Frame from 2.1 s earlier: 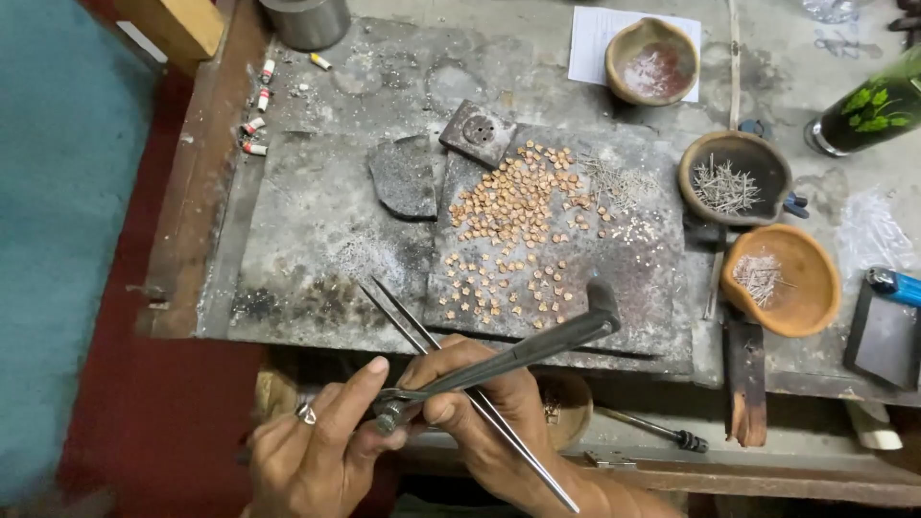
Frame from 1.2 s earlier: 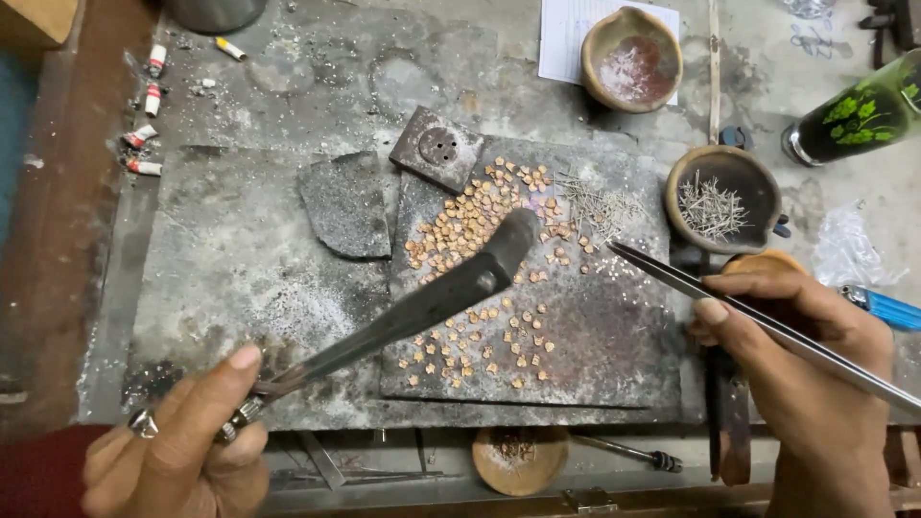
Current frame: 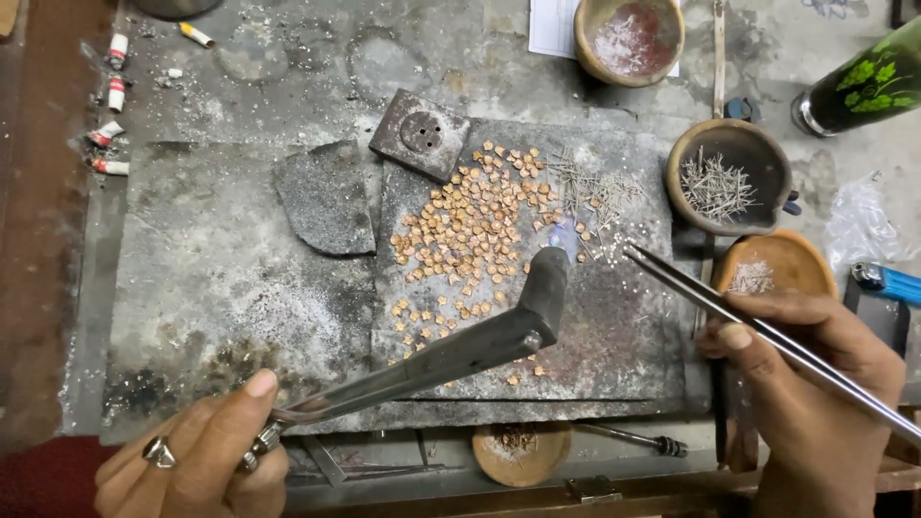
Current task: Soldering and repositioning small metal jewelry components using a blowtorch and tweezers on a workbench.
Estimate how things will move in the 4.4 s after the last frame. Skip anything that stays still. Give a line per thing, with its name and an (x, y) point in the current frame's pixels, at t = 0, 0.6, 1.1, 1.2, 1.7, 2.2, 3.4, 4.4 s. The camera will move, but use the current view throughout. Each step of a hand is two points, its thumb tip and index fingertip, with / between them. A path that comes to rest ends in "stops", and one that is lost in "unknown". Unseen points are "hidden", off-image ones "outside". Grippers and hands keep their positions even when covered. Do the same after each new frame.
metal blowtorch: (424, 368) (419, 381) (420, 383) (423, 379) (424, 381) (424, 384) (438, 389) (452, 382)
long steel tweezers: (777, 341) (772, 393) (762, 392) (745, 367) (745, 356) (743, 371) (767, 350) (752, 377)
left hand: (227, 414)/(259, 382) (240, 442)/(253, 382) (277, 432)/(253, 382) (257, 426)/(256, 385) (262, 423)/(256, 380) (238, 422)/(259, 389) (241, 431)/(269, 394) (279, 413)/(289, 389)
right hand: (723, 324)/(741, 306) (719, 370)/(743, 343) (715, 368)/(734, 337) (709, 349)/(729, 320) (701, 342)/(724, 308) (700, 358)/(714, 323) (720, 326)/(734, 316) (687, 336)/(687, 315)

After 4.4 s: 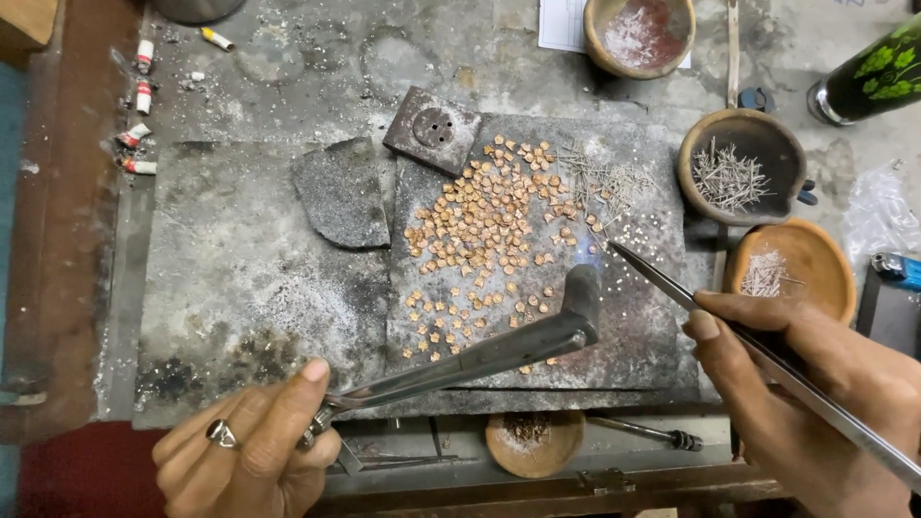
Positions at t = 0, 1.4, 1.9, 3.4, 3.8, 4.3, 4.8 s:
metal blowtorch: (468, 366) (517, 364) (519, 361) (430, 345) (426, 403) (443, 419) (457, 424)
long steel tweezers: (766, 358) (737, 405) (731, 397) (704, 424) (689, 437) (691, 430) (683, 425)
thin silver pin: hidden hidden (613, 296) (595, 346) (574, 365) (575, 348) hidden
left hand: (303, 393)/(313, 369) (376, 409)/(393, 357) (379, 399)/(397, 355) (280, 431)/(275, 361) (251, 444)/(273, 390) (285, 429)/(304, 401) (296, 435)/(317, 405)
right hand: (699, 320)/(700, 299) (717, 390)/(731, 386) (713, 387)/(726, 380) (703, 434)/(711, 420) (682, 448)/(686, 429) (681, 435)/(687, 416) (669, 429)/(681, 413)

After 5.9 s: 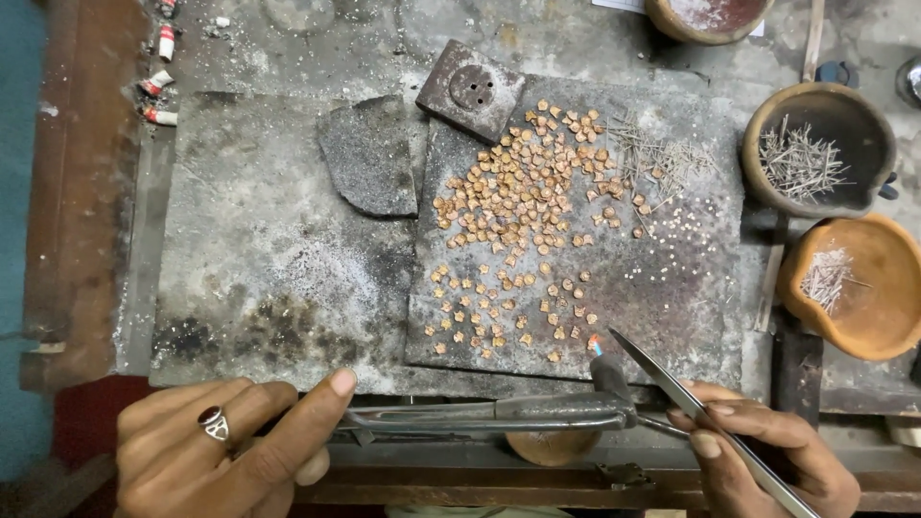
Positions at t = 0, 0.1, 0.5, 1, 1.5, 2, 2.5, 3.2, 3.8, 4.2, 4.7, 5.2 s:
metal blowtorch: (489, 416) (489, 416) (490, 415) (488, 414) (450, 374) (428, 337) (476, 353) (489, 349) (530, 348) (560, 344) stops
long steel tweezers: (715, 429) (715, 429) (715, 428) (714, 428) (717, 429) (785, 442) (808, 350) (794, 368) (828, 405) (814, 383) (809, 377) (804, 376)
left hand: (315, 394)/(345, 379) (318, 392)/(346, 377) (314, 397)/(344, 375) (319, 395)/(346, 377) (257, 410)/(277, 349) (221, 388)/(246, 339) (298, 395)/(309, 348) (315, 405)/(325, 345) (376, 392)/(388, 339) (402, 377)/(424, 335) (408, 383)/(428, 331) (416, 385)/(428, 333)
right hand: (699, 433)/(709, 419) (700, 434)/(709, 418) (697, 430)/(711, 415) (694, 433)/(713, 415) (697, 429)/(709, 416) (769, 464)/(789, 429) (752, 338)/(761, 301) (727, 337)/(738, 310) (802, 398)/(808, 396) (778, 354)/(797, 350) (777, 349)/(793, 345) (776, 347)/(790, 343)

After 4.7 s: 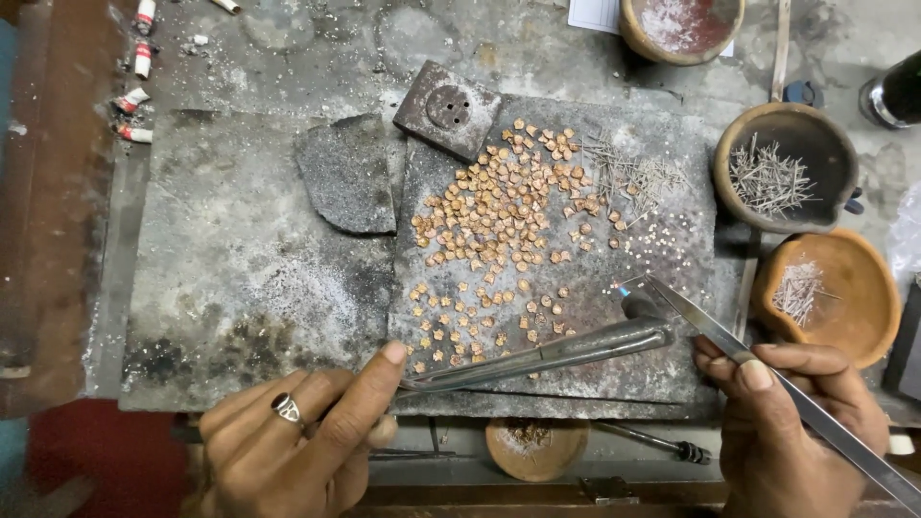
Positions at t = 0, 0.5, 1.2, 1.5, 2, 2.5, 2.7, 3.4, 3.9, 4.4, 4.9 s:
metal blowtorch: (532, 360) (530, 358) (443, 379) (435, 406) (455, 411) (468, 411) (486, 411) (495, 401) stops
long steel tweezers: (781, 388) (777, 388) (728, 430) (717, 429) stops
thin silver pin: (633, 279) (631, 281) hidden hidden hidden hidden hidden (606, 319) stops
left hand: (380, 406)/(400, 351) (388, 407)/(400, 353) (249, 394)/(273, 359) (259, 411)/(276, 377) (285, 408)/(297, 385) (302, 426)/(318, 386) (318, 422)/(330, 387) (329, 402)/(348, 382) (329, 393)/(347, 380) (326, 390)/(344, 381) (327, 413)/(340, 384)
right hand: (750, 361)/(766, 357) (749, 359)/(763, 355) (719, 436)/(732, 427) (707, 427)/(718, 423) (709, 432)/(719, 423) (709, 428)/(724, 421) (709, 427)/(727, 423) (710, 423)/(726, 421) stops

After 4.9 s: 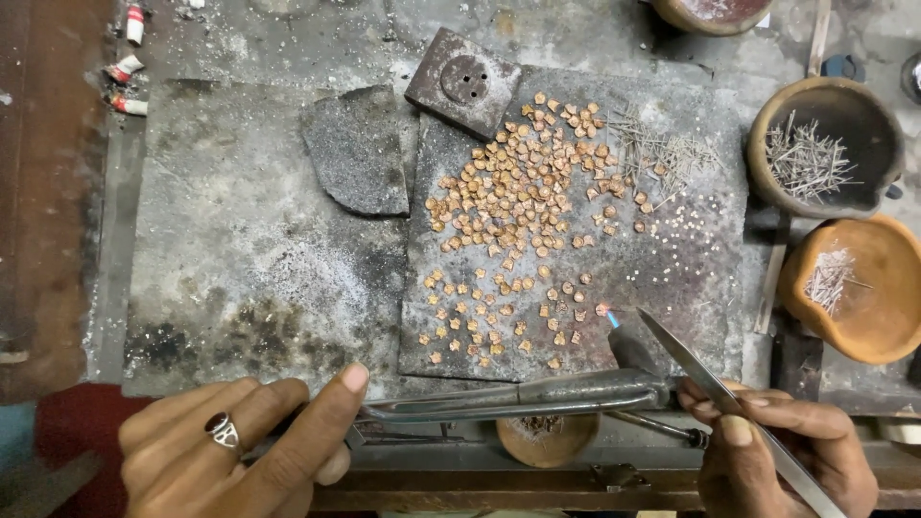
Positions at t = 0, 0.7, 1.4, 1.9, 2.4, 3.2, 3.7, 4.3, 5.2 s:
metal blowtorch: (515, 399) (415, 345) (466, 368) (470, 369) (489, 365) (551, 362) (551, 356) (544, 357) (461, 385)
long steel tweezers: (743, 419) (741, 457) (862, 204) (834, 187) (840, 290) (777, 396) (780, 388) (779, 387) (729, 419)
left hand: (341, 408)/(355, 378) (233, 424)/(199, 364) (279, 402)/(284, 357) (269, 409)/(275, 359) (301, 397)/(307, 355) (396, 414)/(401, 350) (402, 396)/(410, 345) (387, 387)/(398, 345) (270, 401)/(295, 358)
right hand: (735, 412)/(751, 412) (779, 498)/(787, 465) (855, 195)/(865, 201) (814, 183)/(825, 169) (838, 301)/(846, 274) (765, 389)/(788, 391) (763, 371)/(783, 376) (759, 370)/(776, 373) (725, 430)/(746, 427)

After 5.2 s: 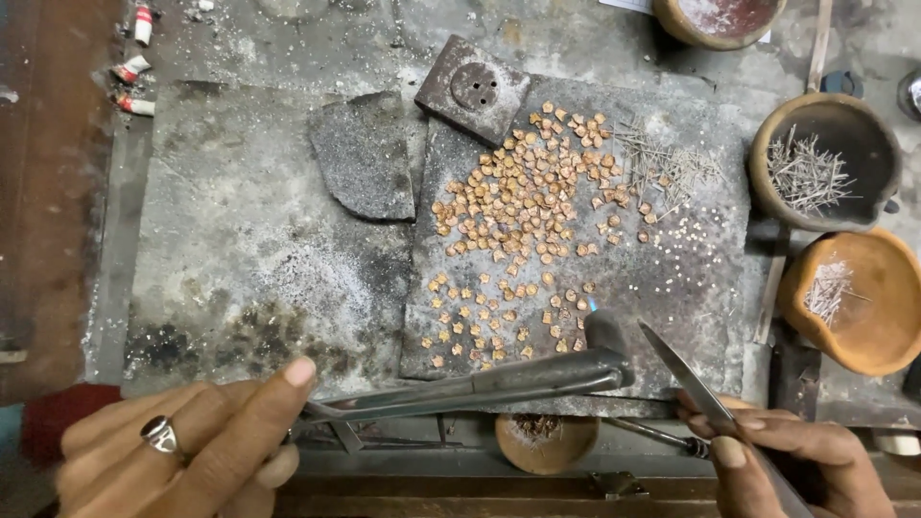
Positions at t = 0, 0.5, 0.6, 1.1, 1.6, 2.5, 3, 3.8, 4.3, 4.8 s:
metal blowtorch: (468, 390) (460, 432) (461, 426) (480, 428) (488, 434) (490, 429) (491, 421) (481, 425) (399, 317) (425, 340)
long steel tweezers: (730, 427) (711, 436) (711, 437) (717, 435) (715, 446) (705, 445) (705, 444) (706, 444) (721, 480) (865, 318)
left hand: (277, 404)/(303, 361) (253, 415)/(293, 389) (264, 412)/(301, 385) (282, 408)/(318, 386) (272, 409)/(319, 388) (292, 407)/(326, 388) (316, 404)/(334, 385) (281, 412)/(296, 377) (194, 397)/(219, 333) (284, 451)/(287, 344)
right hand: (726, 437)/(747, 435) (707, 450)/(727, 442) (709, 447)/(726, 440) (711, 446)/(741, 448) (707, 467)/(732, 453) (702, 474)/(722, 448) (702, 478)/(721, 449) (697, 463)/(723, 450) outside/(769, 498) (802, 277)/(810, 274)

